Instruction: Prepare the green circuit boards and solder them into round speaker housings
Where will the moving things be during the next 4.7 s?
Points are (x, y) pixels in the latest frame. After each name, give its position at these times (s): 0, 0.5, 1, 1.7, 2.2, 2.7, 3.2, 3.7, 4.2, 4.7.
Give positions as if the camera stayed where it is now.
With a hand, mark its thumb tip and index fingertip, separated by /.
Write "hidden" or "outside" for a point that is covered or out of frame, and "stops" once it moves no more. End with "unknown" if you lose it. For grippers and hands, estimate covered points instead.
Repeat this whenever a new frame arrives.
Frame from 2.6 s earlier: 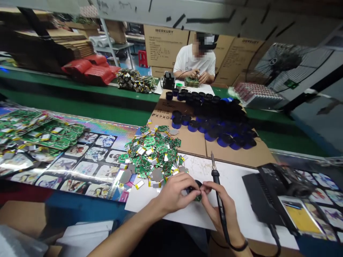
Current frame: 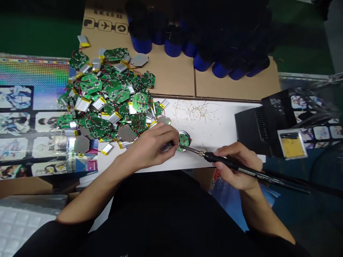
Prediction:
black soldering iron: (228, 163) (227, 159) (227, 157) (247, 156) (203, 148) (203, 150) (207, 150) (218, 153) (243, 187) (224, 184)
right hand: (214, 161)/(215, 156) (214, 158)/(216, 155) (213, 156)/(216, 154) (234, 154)/(235, 138) (180, 147)/(184, 141) (184, 149)/(187, 144) (186, 152)/(191, 143) (200, 152)/(202, 144) (228, 178)/(234, 173) (210, 177)/(214, 172)

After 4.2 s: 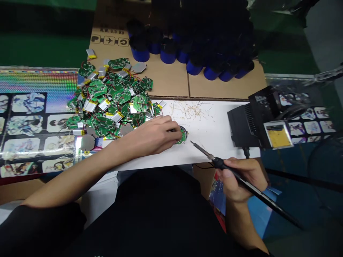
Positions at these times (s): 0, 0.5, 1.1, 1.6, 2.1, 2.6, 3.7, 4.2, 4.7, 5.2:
black soldering iron: (233, 173) (216, 172) (214, 173) (213, 173) (231, 168) (217, 146) (218, 146) stops
green circuit board with battery: (182, 135) (183, 136) (183, 136) (183, 136) (184, 139) (192, 144) (181, 135) (18, 13) (25, 17) (33, 22)
round blue speaker housing: (181, 133) (181, 134) (181, 134) (181, 133) (181, 138) (186, 143) (176, 136) (17, 23) (18, 26) (18, 26)
round blue speaker housing: hidden hidden hidden hidden hidden hidden hidden hidden (137, 44) (151, 60)
left hand: (178, 140)/(178, 142) (178, 141)/(179, 142) (177, 141)/(178, 141) (177, 142)/(178, 141) (178, 144)/(177, 143) (176, 143)/(177, 143) (175, 148)/(167, 139) (57, 38)/(38, 33) (106, 14)/(102, 20) (157, 77)/(150, 49)
right hand: (220, 167)/(226, 161) (205, 167)/(207, 162) (203, 166)/(206, 164) (202, 166)/(205, 164) (224, 164)/(227, 156) (214, 147)/(204, 135) (211, 146)/(201, 139) unknown

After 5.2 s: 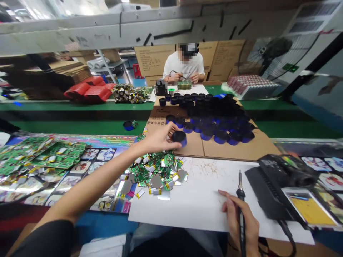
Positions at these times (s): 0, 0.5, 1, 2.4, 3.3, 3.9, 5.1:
black soldering iron: (241, 208) (242, 210) (249, 212) (254, 194) (245, 190) (245, 203) (217, 187)
round blue speaker housing: (179, 138) (202, 198) (202, 198) (202, 198) (202, 197) (196, 187) (196, 187)
green circuit board with battery: hidden hidden (176, 140) (202, 176) (218, 183) (220, 193) (196, 189)
left hand: (182, 147)/(179, 133) (196, 182)/(194, 173) (178, 143)/(177, 141) (206, 177)/(205, 170) (207, 192)/(206, 171) (198, 180)/(198, 182) (197, 185)/(195, 187)
right hand: (226, 201)/(224, 194) (230, 199)/(222, 193) (247, 209)/(244, 192) (244, 192)/(239, 182) (213, 194)/(227, 183) (217, 205)/(228, 191) (199, 186)/(207, 179)

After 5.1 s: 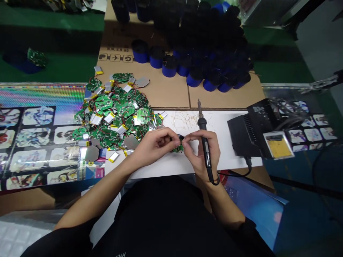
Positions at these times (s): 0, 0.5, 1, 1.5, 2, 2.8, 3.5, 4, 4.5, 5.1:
black soldering iron: (205, 141) (208, 144) (206, 146) (202, 148) (230, 153) (220, 158) (217, 156) (237, 151) (216, 151) (203, 151)
left hand: (181, 142)/(179, 144) (181, 146)/(181, 147) (181, 150)/(181, 147) (176, 148)/(176, 149) stops
right hand: (183, 143)/(193, 135) (187, 148)/(193, 140) (186, 148)/(192, 141) (185, 152)/(188, 144) (225, 147)/(224, 146) (209, 155)/(209, 153) (208, 153)/(206, 151) (239, 149)/(236, 143) (212, 155)/(202, 150) (185, 155)/(190, 145)

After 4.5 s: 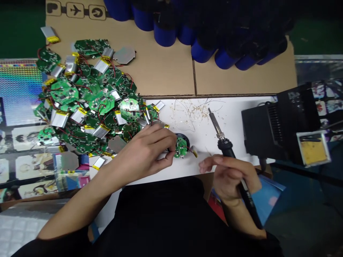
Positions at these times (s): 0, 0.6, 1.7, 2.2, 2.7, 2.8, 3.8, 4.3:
black soldering iron: (234, 163) (213, 159) (203, 165) (244, 187) (230, 203) (229, 201) (234, 209) (248, 174)
round blue speaker housing: (182, 143) (181, 144) (183, 165) (184, 162) (181, 157) (181, 156) (181, 161) (187, 196)
green circuit board with battery: (181, 147) (180, 147) (183, 163) (186, 161) (184, 157) (184, 156) (184, 161) (190, 186)
left hand: (174, 150)/(174, 154) (174, 151)/(175, 152) (177, 156)/(178, 155) (181, 156)/(180, 155) (180, 155)/(179, 154) stops
right hand: (227, 169)/(213, 159) (188, 160)/(196, 153) (186, 158)/(184, 156) (244, 190)/(242, 167) (217, 190)/(220, 189) (216, 189)/(219, 187) (222, 195)/(225, 194) (230, 165)/(248, 161)

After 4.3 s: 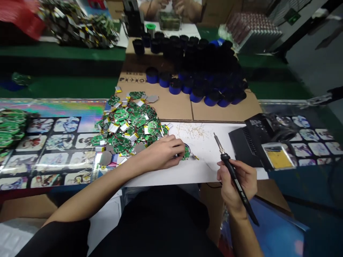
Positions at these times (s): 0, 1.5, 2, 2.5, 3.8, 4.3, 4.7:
black soldering iron: (232, 172) hidden hidden hidden (217, 155) (224, 153) (232, 157)
round blue speaker housing: (184, 151) (82, 83) (71, 80) stops
green circuit board with battery: (186, 152) (93, 77) (85, 78) stops
green circuit board with battery: hidden hidden hidden (137, 90) (201, 149) (207, 146) (209, 149)
round blue speaker housing: (152, 75) (152, 75) (152, 75) (152, 75) (151, 74) (168, 145) (188, 156)
left hand: (181, 156)/(181, 158) (91, 80)/(77, 69) (108, 100)/(111, 97) (126, 88)/(142, 93) (153, 80)/(154, 61) (167, 156)/(177, 138) (196, 160)/(196, 139)

